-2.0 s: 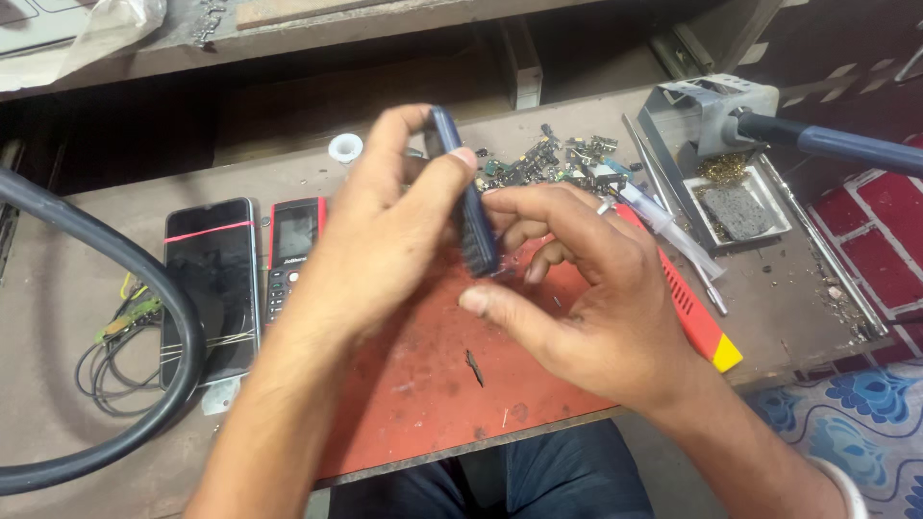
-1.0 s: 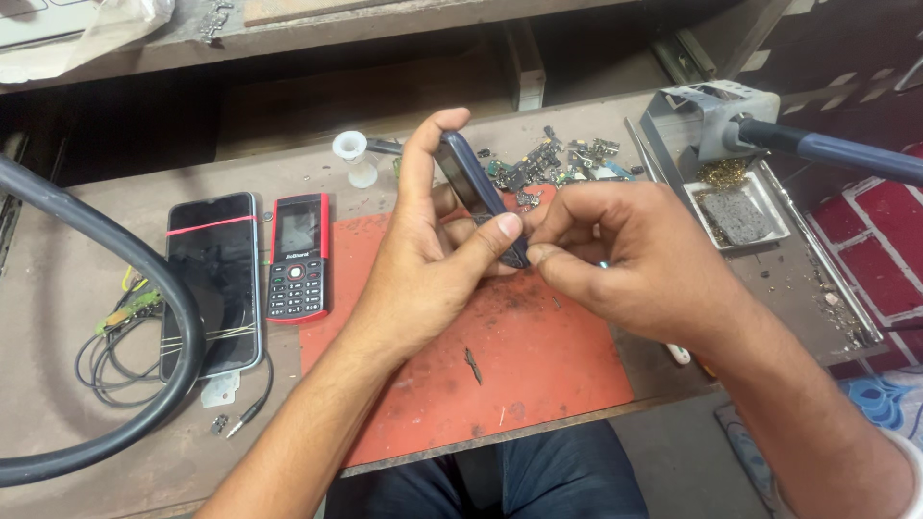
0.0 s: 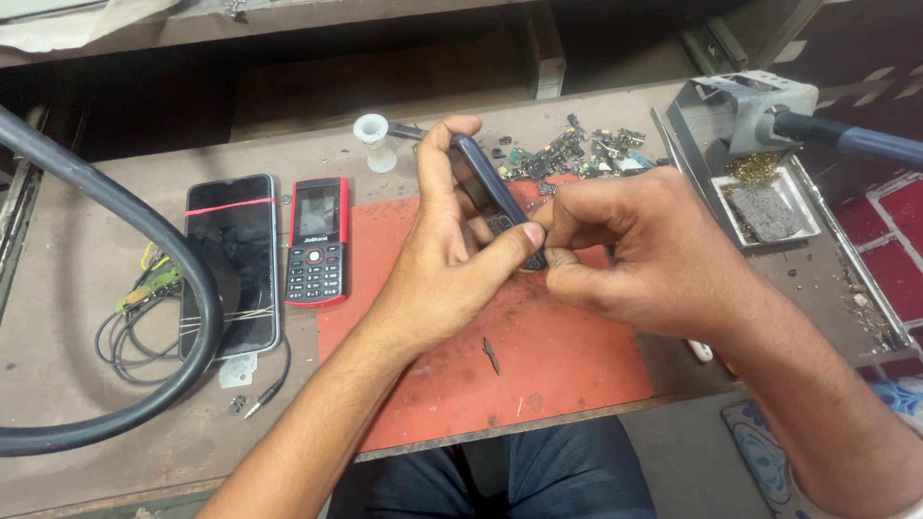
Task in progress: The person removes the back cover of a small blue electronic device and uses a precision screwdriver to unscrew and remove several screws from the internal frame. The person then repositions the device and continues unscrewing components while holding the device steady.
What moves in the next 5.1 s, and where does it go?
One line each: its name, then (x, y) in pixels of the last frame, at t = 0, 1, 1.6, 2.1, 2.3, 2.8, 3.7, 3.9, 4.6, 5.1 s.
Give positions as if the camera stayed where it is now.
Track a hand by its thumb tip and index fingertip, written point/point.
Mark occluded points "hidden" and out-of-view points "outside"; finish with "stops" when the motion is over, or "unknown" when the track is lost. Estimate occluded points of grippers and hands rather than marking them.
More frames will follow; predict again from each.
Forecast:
dark keypad phone body: (492, 202) (483, 187) (466, 180) (468, 184) (468, 182) (472, 181) (472, 182) (474, 182) (442, 169) (342, 157)
blue phone back cover: (500, 198) (570, 156) (655, 122) (603, 176) (615, 158) (615, 132) (634, 155) (628, 152) (572, 134) (512, 137)
left hand: (529, 231)/(470, 116) (487, 195)/(477, 123) (460, 170)/(448, 113) (466, 171)/(448, 117) (466, 170)/(448, 116) (464, 169)/(455, 112) (465, 168)/(457, 117) (466, 169)/(459, 117) (424, 152)/(418, 100) (299, 153)/(267, 102)
right hand: (557, 261)/(562, 259) (622, 173)/(604, 161) (703, 128)/(707, 102) (649, 164)/(654, 159) (663, 138)/(668, 138) (663, 118)/(667, 112) (681, 143)/(696, 144) (666, 160)/(685, 160) (624, 122)/(619, 120) (559, 104)/(543, 101)

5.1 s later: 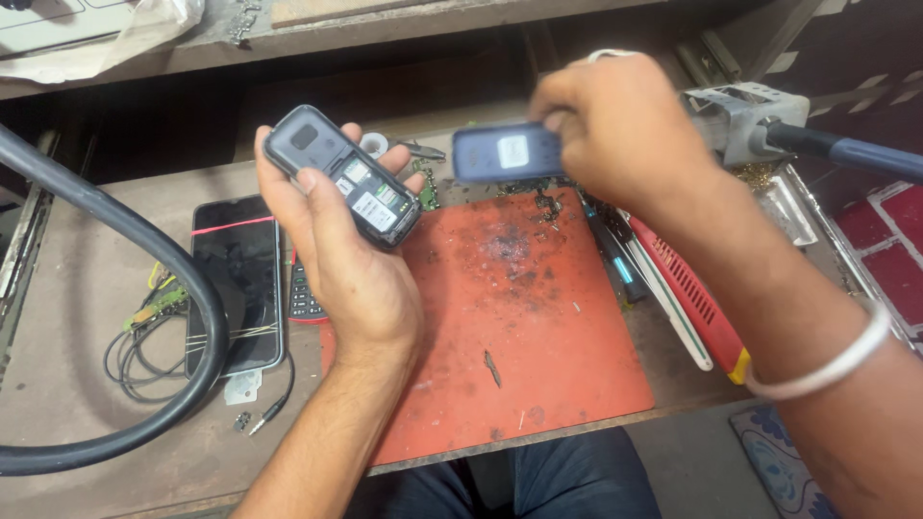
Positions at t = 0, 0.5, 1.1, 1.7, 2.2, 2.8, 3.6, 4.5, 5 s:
dark keypad phone body: (343, 176) (368, 180) (451, 187) (471, 188) (486, 204) (468, 231) (468, 244) (474, 242) (475, 242)
blue phone back cover: (512, 151) (466, 178) stops
black and teal precision screwdriver: (613, 254) (613, 254) (613, 254) (613, 254) (613, 254) (616, 236) (632, 197) (566, 194) (556, 199)
left hand: (300, 174)/(269, 123) (332, 173)/(303, 117) (406, 174)/(413, 108) (437, 177)/(430, 108) (482, 183)/(452, 146) (469, 231)/(434, 185) (486, 275)/(467, 219) (483, 277)/(477, 216) (486, 277)/(477, 215)
right hand: (558, 118)/(542, 115) (508, 138)/(480, 132) (546, 163)/(533, 122) (592, 166)/(579, 134) (648, 221)/(661, 220) (636, 279)/(656, 274) (642, 203)/(639, 194) (567, 187)/(585, 140) (550, 201)/(576, 152)

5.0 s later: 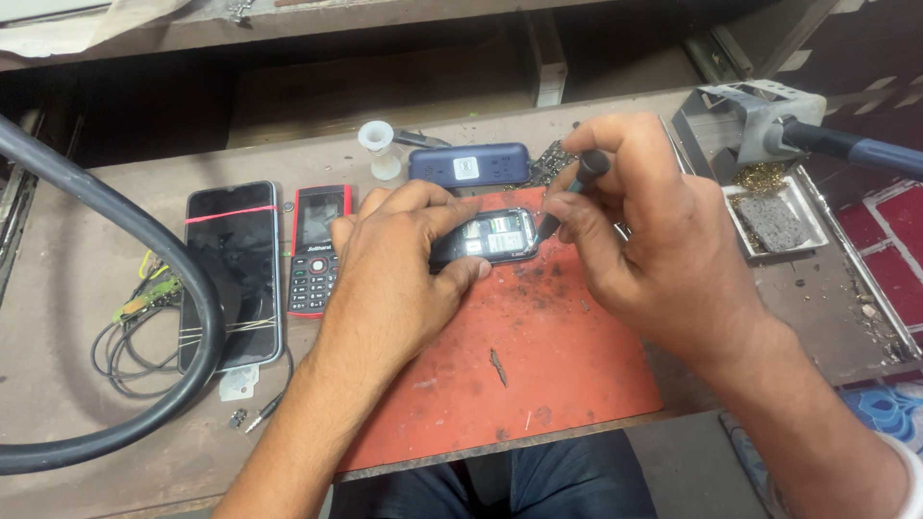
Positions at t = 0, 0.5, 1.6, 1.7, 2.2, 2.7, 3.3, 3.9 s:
right hand: (554, 197)/(582, 147) (551, 186)/(578, 156) (531, 218)/(541, 165) (529, 218)/(555, 159) (536, 217)/(573, 151) (539, 217)/(557, 168) (540, 211)/(565, 147) (556, 225)/(555, 174)

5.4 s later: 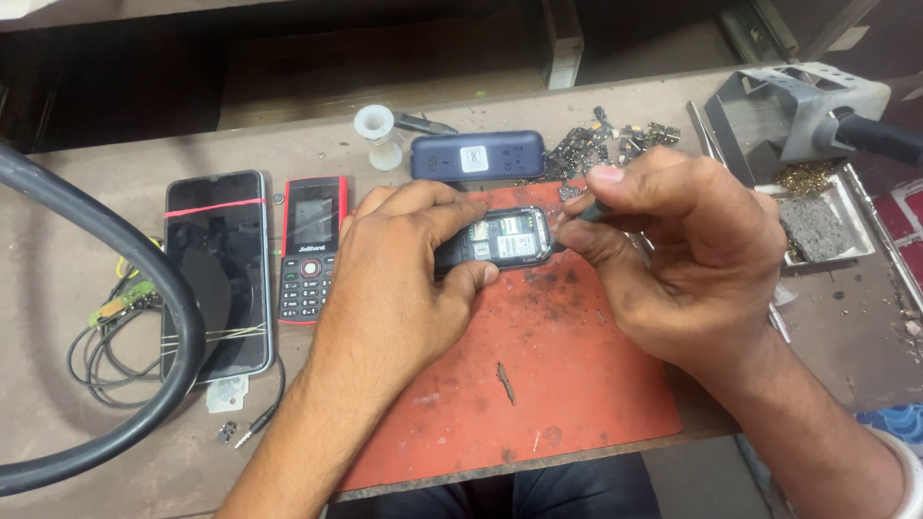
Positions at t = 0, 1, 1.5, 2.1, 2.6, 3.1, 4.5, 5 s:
black and teal precision screwdriver: (588, 213) (591, 216) (586, 221) (578, 210) (577, 214) (580, 200) (569, 200) (571, 198)
right hand: (576, 228)/(605, 191) (588, 224)/(613, 187) (603, 230)/(601, 187) (557, 225)/(587, 172) (576, 223)/(587, 174) (568, 216)/(593, 166) (566, 203)/(573, 159) (571, 211)/(585, 154)

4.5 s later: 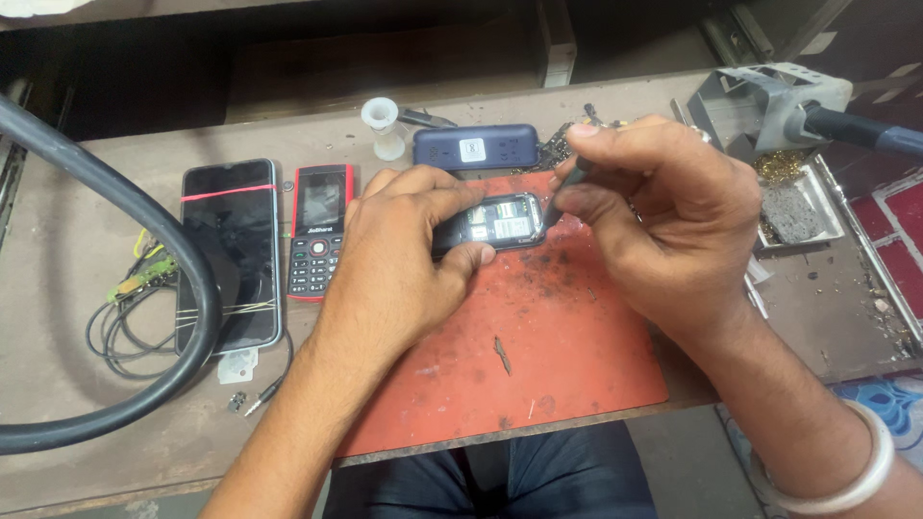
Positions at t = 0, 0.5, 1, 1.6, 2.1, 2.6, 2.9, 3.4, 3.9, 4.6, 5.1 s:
black and teal precision screwdriver: (570, 182) (572, 180) (561, 187) (572, 177) (585, 178) (578, 178) (585, 185) (587, 184) (600, 175) (647, 159) (660, 158)
left hand: (489, 255)/(482, 192) (487, 255)/(480, 193) (486, 255)/(479, 197) (489, 257)/(481, 197) (487, 256)/(480, 196) (490, 258)/(480, 197) (489, 256)/(482, 195) (490, 257)/(483, 195) (489, 256)/(484, 196) (535, 264)/(530, 250) (540, 266)/(540, 258)
right hand: (567, 185)/(575, 140) (571, 193)/(586, 136) (582, 196)/(573, 150) (561, 211)/(587, 140) (572, 186)/(597, 138) (576, 190)/(593, 130) (575, 187)/(604, 129) (589, 194)/(615, 139) (585, 192)/(635, 131) (627, 172)/(706, 101) (641, 162)/(726, 86)

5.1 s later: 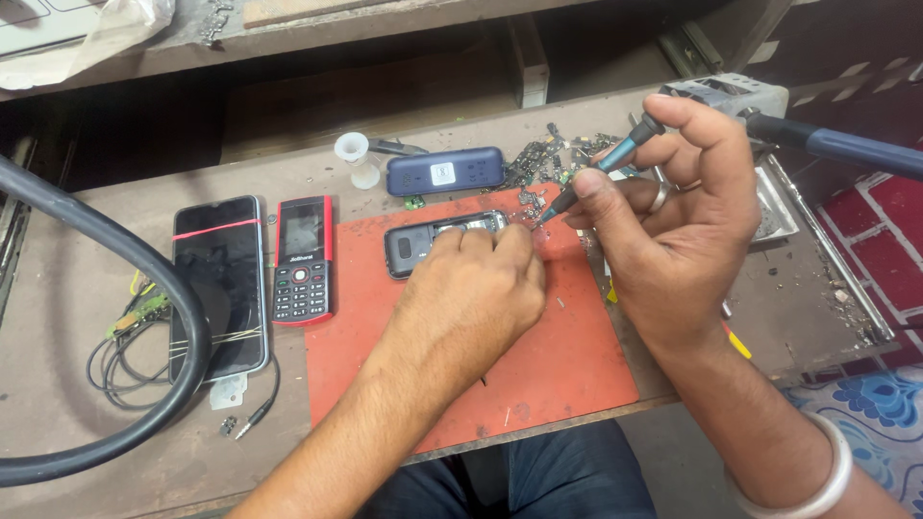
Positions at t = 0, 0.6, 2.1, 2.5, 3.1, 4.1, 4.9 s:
dark keypad phone body: (446, 241) (446, 241) (458, 239) (459, 240) (443, 214) (467, 238) (463, 238)
black and teal precision screwdriver: (603, 167) (609, 164) (617, 159) (618, 159) (630, 155) (586, 173) (552, 189)
left hand: (510, 275)/(510, 268) (447, 156)/(451, 154) (485, 272)/(489, 194) (483, 273)/(482, 203) (425, 184)/(420, 118) (478, 274)/(465, 209) (476, 271)/(471, 210)
right hand: (587, 172)/(652, 99) (597, 180)/(658, 111) (590, 186)/(660, 93) (589, 181)/(662, 94) (600, 178)/(676, 91) (561, 200)/(631, 131) (529, 212)/(572, 149)

